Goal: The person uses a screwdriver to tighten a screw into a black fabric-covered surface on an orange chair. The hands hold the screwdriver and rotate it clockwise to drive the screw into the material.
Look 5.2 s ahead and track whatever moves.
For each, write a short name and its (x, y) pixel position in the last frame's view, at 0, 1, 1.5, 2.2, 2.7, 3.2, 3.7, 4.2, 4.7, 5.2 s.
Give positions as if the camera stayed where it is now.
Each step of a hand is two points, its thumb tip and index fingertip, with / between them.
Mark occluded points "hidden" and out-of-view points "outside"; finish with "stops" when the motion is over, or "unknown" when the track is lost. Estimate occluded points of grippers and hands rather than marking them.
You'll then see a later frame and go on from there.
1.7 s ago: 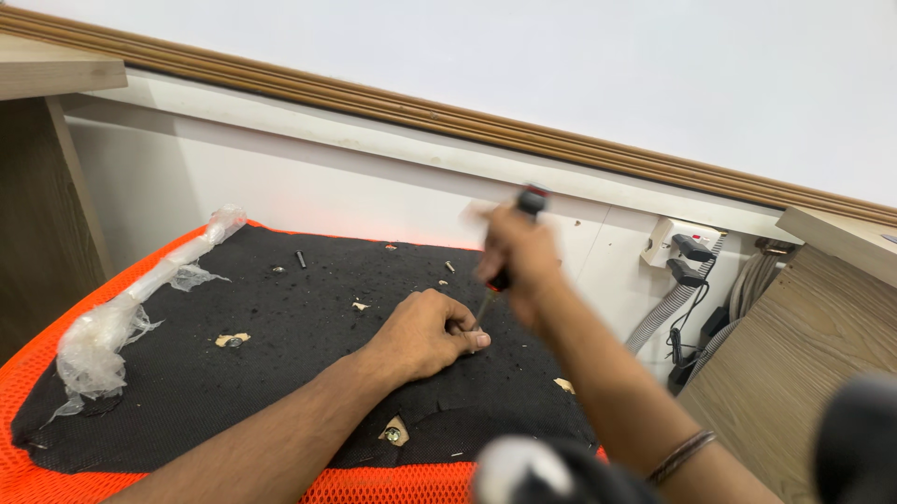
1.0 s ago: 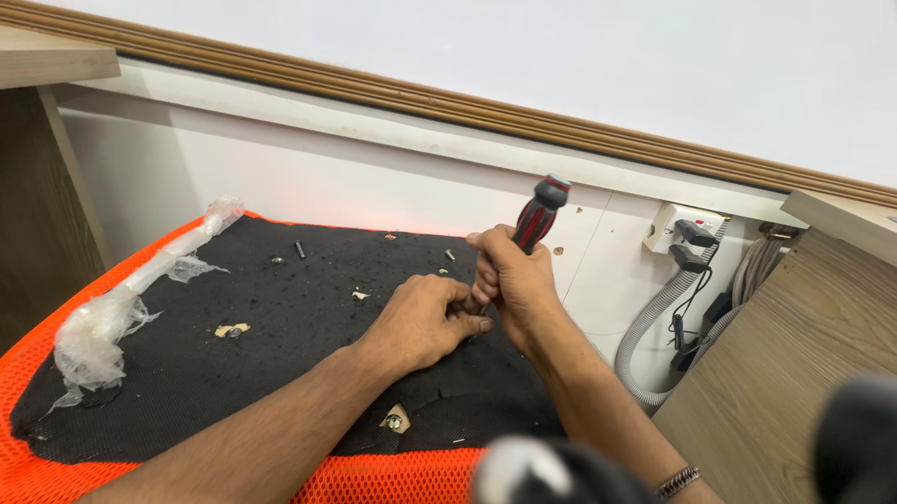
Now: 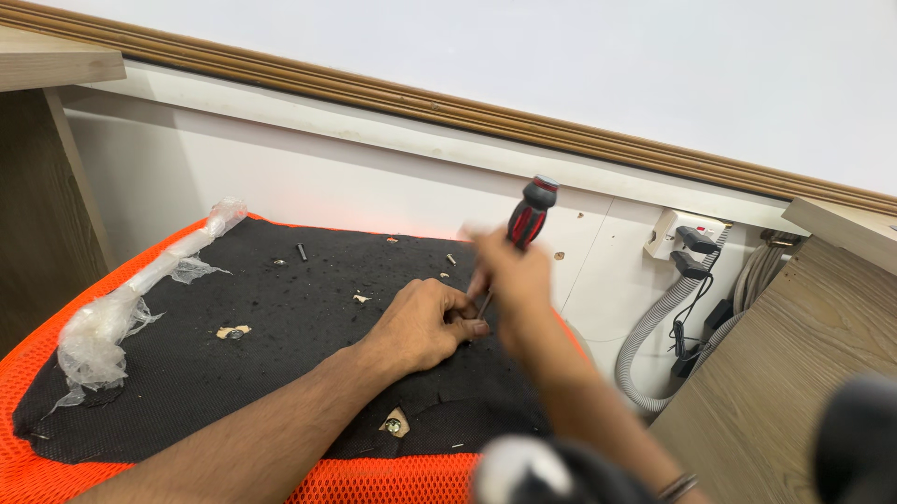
red and black screwdriver: (513, 248) (512, 258) (506, 263) (517, 251) (525, 262) (517, 258) (517, 256) (530, 267) (529, 257) (527, 256)
left hand: (483, 332)/(474, 334) (483, 334)/(477, 331) (503, 365)/(476, 303) (502, 378)/(460, 267) (500, 381)/(460, 268) (481, 348)/(467, 340) (480, 349)/(467, 340) (481, 352)/(467, 343) (493, 361)/(473, 338) (503, 360)/(473, 288)
right hand: (469, 233)/(484, 252) (487, 203)/(505, 224) (491, 204)/(507, 224) (507, 199)/(531, 223) (525, 198)/(548, 225) (502, 210)/(534, 236) (502, 204)/(529, 227) (525, 215)/(551, 241) (519, 207)/(548, 233) (517, 207)/(542, 230)

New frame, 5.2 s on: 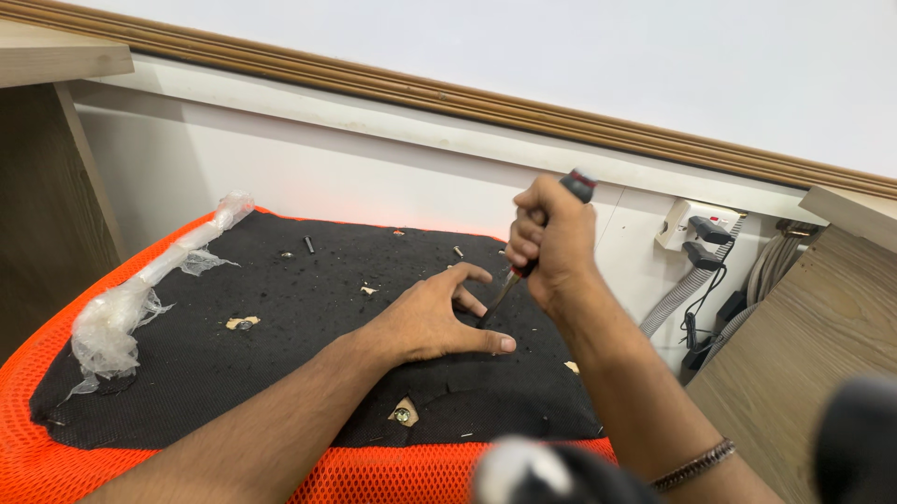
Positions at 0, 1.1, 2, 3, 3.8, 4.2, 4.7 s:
left hand: (508, 352)/(479, 281) (506, 350)/(472, 272) (494, 331)/(488, 331) (492, 331)/(484, 334) (494, 327)/(480, 337) (495, 326)/(479, 333) (491, 332)/(477, 336)
right hand: (523, 198)/(548, 221) (516, 201)/(543, 223) (509, 236)/(516, 251) (547, 167)/(523, 184) (531, 171)/(534, 178) (567, 183)/(530, 178) (543, 185)/(554, 199)

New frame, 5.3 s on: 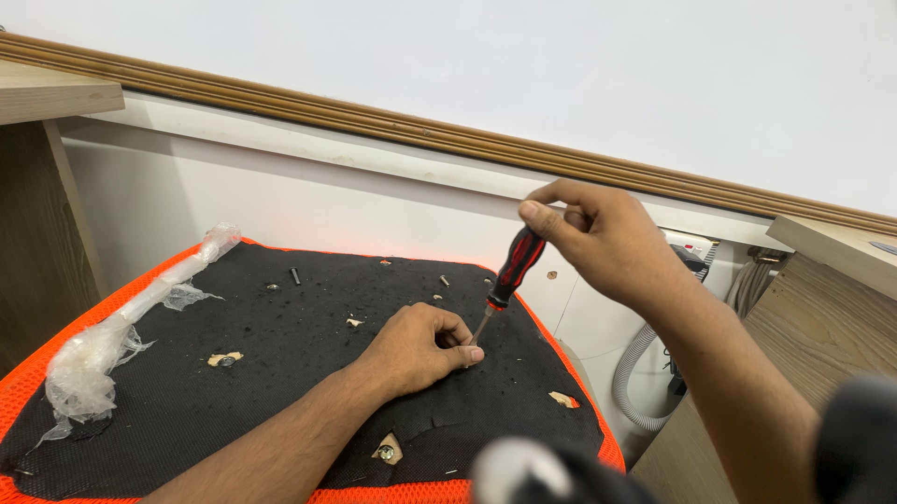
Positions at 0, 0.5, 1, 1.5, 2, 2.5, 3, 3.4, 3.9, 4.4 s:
right hand: (537, 223)/(542, 225) (535, 231)/(503, 215) (527, 226)/(521, 181) (523, 216)/(530, 226) (532, 241)/(517, 214) (539, 233)/(516, 208) (528, 215)/(525, 222) (538, 229)/(507, 202) (529, 228)/(520, 198) (532, 213)/(541, 220)

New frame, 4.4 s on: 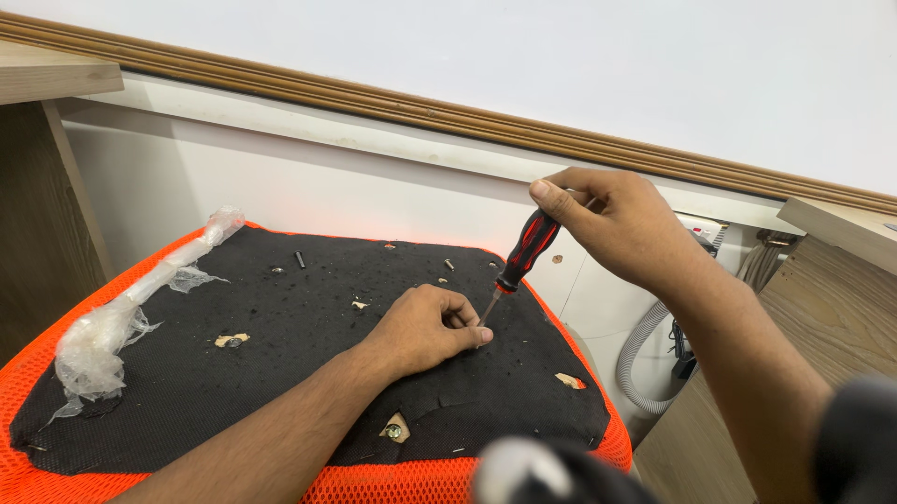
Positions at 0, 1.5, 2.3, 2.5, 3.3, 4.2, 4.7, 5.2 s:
red and black screwdriver: (524, 258) (505, 250) (514, 251) (517, 253) (524, 260) (522, 257) (524, 256) (530, 261)
left hand: (488, 339)/(470, 342) (490, 322)/(477, 339) (493, 326)/(477, 341) (494, 326)/(475, 345) (492, 335)/(472, 349) stops
right hand: (538, 192)/(546, 200) (515, 198)/(537, 173) (528, 187)/(542, 183) (528, 190)/(546, 196) (533, 196)/(559, 199) (529, 201)/(513, 185) (535, 202)/(534, 213) (543, 191)/(561, 223)

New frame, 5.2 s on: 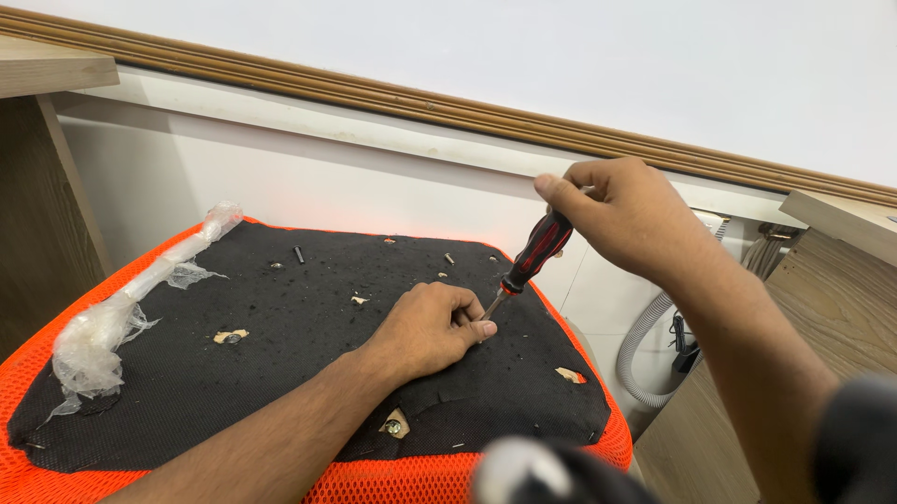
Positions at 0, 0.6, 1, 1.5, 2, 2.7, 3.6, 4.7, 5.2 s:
red and black screwdriver: (531, 258) (524, 254) (510, 245) (518, 254) (518, 251) (503, 246) (519, 248) (491, 243) (502, 245)
right hand: (544, 188)/(562, 219) (545, 199)/(544, 203) (526, 193)/(526, 180) (552, 209)/(522, 201) (543, 203)/(523, 203) (513, 192)/(512, 181) (531, 190)/(536, 195) (562, 212)/(523, 137) (510, 193)/(516, 186)

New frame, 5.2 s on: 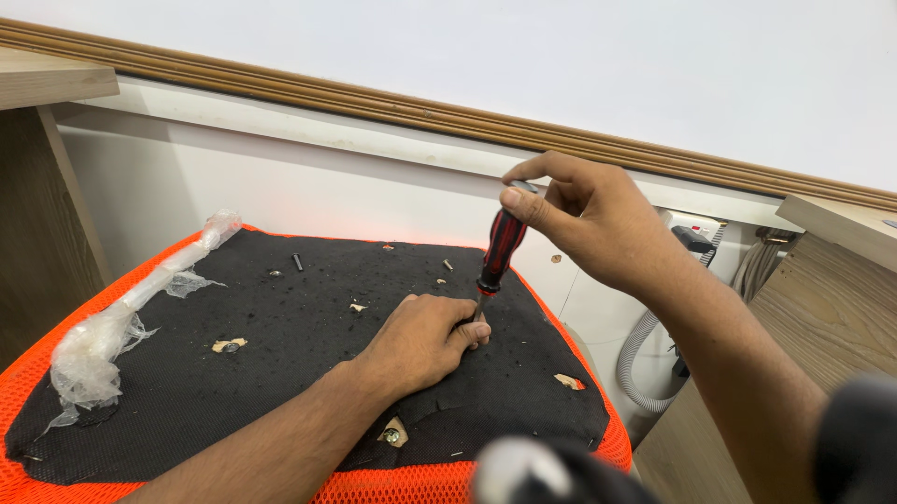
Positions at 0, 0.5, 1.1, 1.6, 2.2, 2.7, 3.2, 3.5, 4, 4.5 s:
red and black screwdriver: (499, 252) (512, 256) (519, 259) (509, 252) (520, 260) (516, 253) (517, 256) (522, 260) (528, 261) (520, 254)
right hand: (506, 200)/(512, 193) (521, 214)/(507, 180) (551, 205)/(513, 175) (559, 204)/(520, 181) (539, 193)/(527, 199) (542, 200)/(541, 214) (567, 208)/(530, 196) (548, 200)/(538, 204) (548, 204)/(553, 220) (530, 209)/(523, 198)

